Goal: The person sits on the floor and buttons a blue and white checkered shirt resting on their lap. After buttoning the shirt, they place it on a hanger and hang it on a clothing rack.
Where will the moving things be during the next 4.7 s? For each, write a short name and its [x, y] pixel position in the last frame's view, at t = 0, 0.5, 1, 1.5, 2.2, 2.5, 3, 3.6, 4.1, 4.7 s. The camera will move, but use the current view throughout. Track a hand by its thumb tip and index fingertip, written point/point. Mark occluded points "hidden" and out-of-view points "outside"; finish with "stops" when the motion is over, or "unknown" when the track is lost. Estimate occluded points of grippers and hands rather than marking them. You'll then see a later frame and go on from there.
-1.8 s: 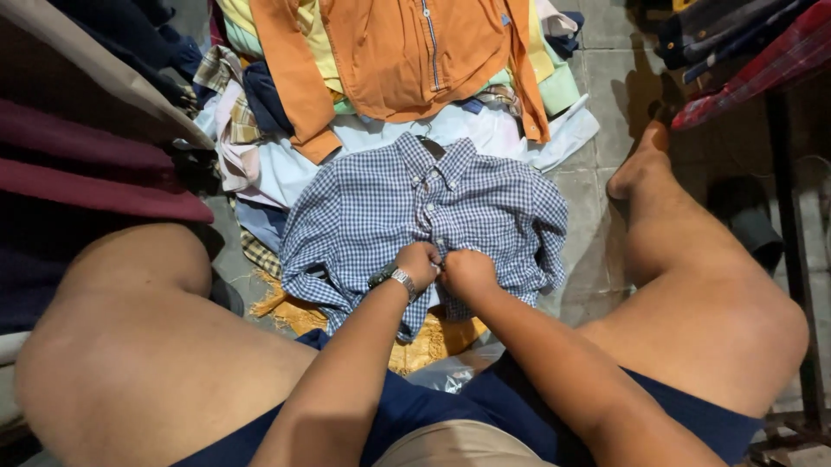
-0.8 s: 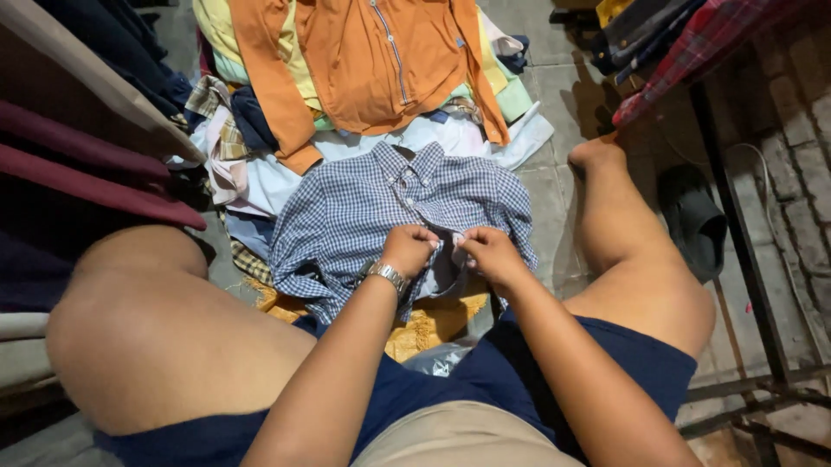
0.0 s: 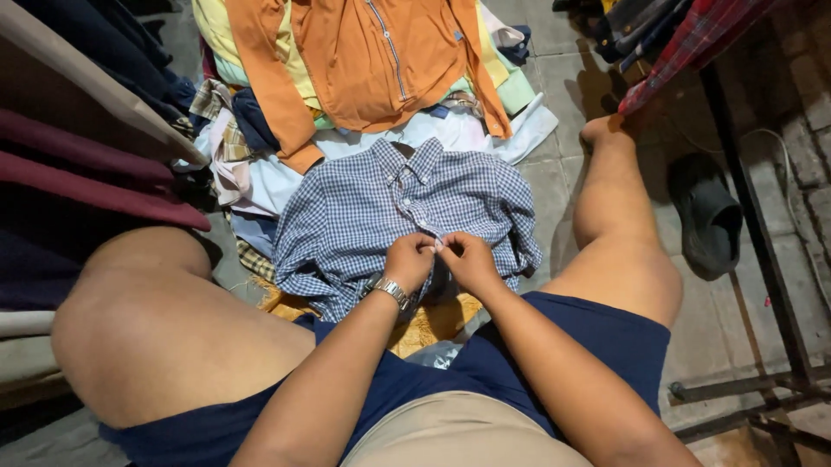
blue and white checkered shirt: [406, 221] [405, 218] [406, 218] [406, 218] [406, 218] [401, 214] [393, 204] [401, 213] stops
left hand: [429, 249]/[435, 243] [432, 245]/[431, 241] [427, 246]/[426, 240] [429, 247]/[426, 243] [430, 248]/[423, 238] [432, 245]/[428, 225] [424, 215]/[415, 208] [435, 248]/[433, 238] stops
right hand: [436, 247]/[440, 245] [442, 245]/[443, 243] [444, 247]/[439, 242] [438, 249]/[437, 244] [436, 247]/[440, 248] [444, 246]/[445, 246] [432, 257]/[446, 243] [445, 243]/[460, 233] [449, 245]/[454, 237] [439, 251]/[439, 237]

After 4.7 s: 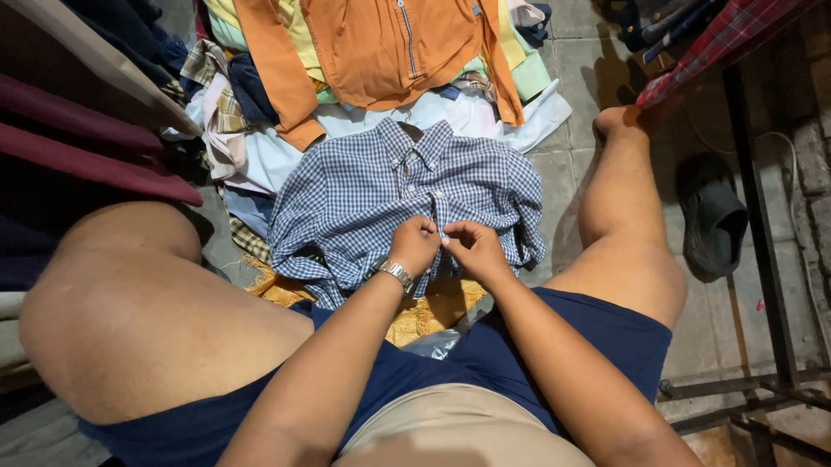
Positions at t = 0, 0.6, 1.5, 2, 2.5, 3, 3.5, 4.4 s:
left hand: [436, 235]/[437, 232] [439, 235]/[438, 234] [442, 234]/[442, 233] [439, 231]/[441, 230] [438, 236]/[442, 233] [443, 230]/[440, 229] [437, 231]/[429, 215] [440, 225]/[436, 209]

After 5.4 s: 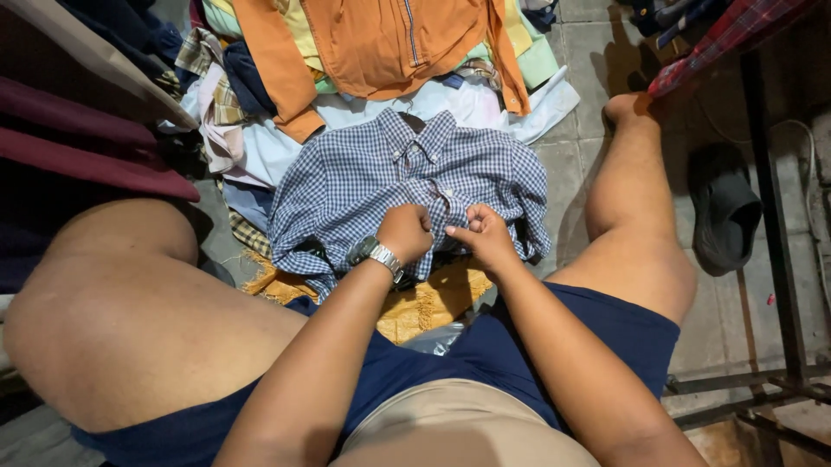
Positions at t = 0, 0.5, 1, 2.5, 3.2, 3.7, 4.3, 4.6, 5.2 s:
left hand: [427, 230]/[428, 228] [428, 246]/[428, 244] [442, 221]/[437, 219] [446, 218]/[445, 219] [451, 221]/[450, 222] [448, 222]/[449, 220] [442, 223]/[448, 223] [447, 221]/[448, 222] [446, 196]/[447, 195]
right hand: [450, 230]/[468, 218] [452, 242]/[461, 228] [456, 216]/[469, 214] [465, 216]/[465, 218] [457, 222]/[458, 218] [453, 227]/[452, 219] [452, 229]/[456, 226] [456, 229]/[456, 234] [454, 228]/[457, 218]

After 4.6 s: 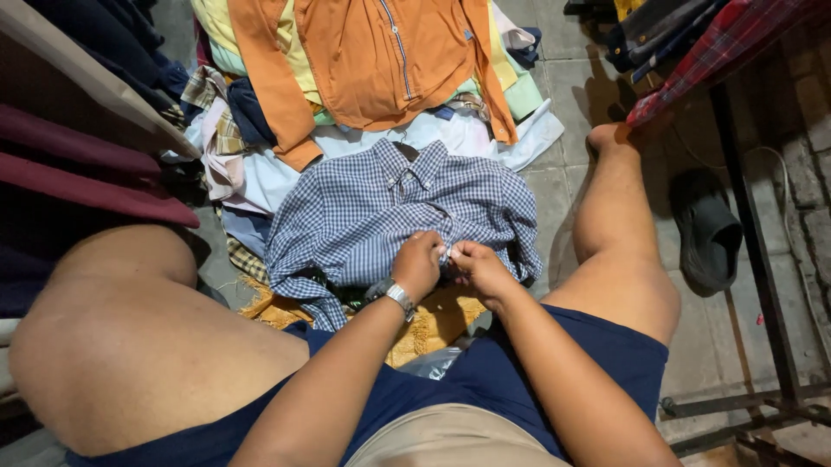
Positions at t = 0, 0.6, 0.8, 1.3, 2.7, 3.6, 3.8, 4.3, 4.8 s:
left hand: [440, 246]/[441, 247] [439, 222]/[440, 221] [445, 231]/[441, 222] [447, 263]/[440, 246] [446, 248]/[449, 236] [439, 235]/[450, 232] [438, 234]/[452, 222] [447, 237]/[452, 231] [442, 237]/[447, 232]
right hand: [450, 253]/[449, 258] [447, 252]/[450, 243] [454, 244]/[457, 242] [466, 236]/[462, 236] [461, 243]/[474, 225] [468, 237]/[466, 231] [469, 232]/[467, 232] [455, 242]/[461, 237] [450, 247]/[448, 237]

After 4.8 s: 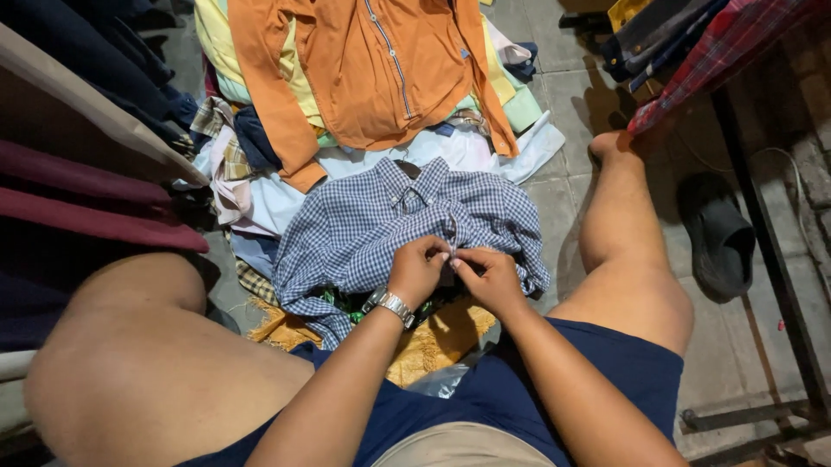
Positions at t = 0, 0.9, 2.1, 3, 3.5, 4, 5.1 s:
left hand: [445, 254]/[450, 248] [440, 258]/[438, 243] [445, 261]/[443, 239] [453, 271]/[448, 242] [430, 259]/[447, 254] [419, 246]/[427, 247] [399, 180]/[386, 165]
right hand: [454, 263]/[452, 254] [451, 260]/[451, 256] [461, 259]/[461, 259] [472, 250]/[473, 251] [468, 255]/[468, 253] [443, 277]/[440, 275] [458, 207]/[447, 184]

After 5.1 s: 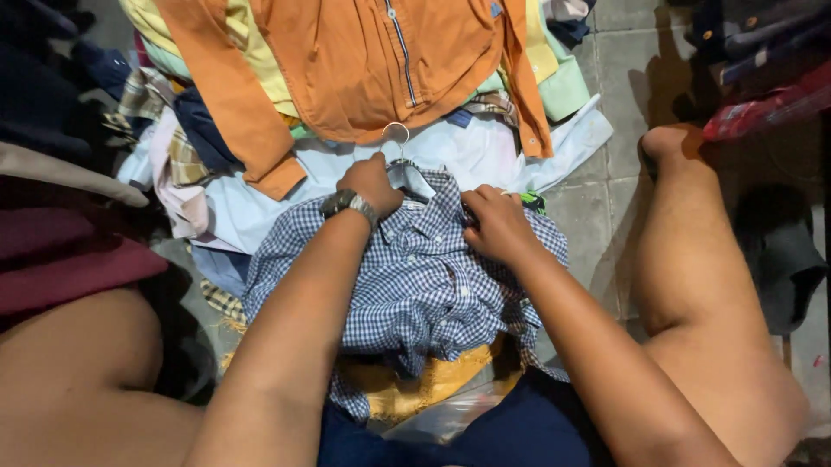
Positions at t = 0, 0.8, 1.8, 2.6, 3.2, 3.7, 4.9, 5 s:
blue and white checkered shirt: [418, 272] [422, 367] hidden [423, 414] [412, 253] [404, 242] [399, 257] [402, 277]
black hanger with metal hook: [408, 178] [544, 156] hidden [442, 27] [387, 94] [380, 107] stops
left hand: [397, 193]/[382, 169] [484, 163]/[509, 91] unknown
right hand: [471, 231]/[460, 199] [560, 231]/[554, 140] unknown

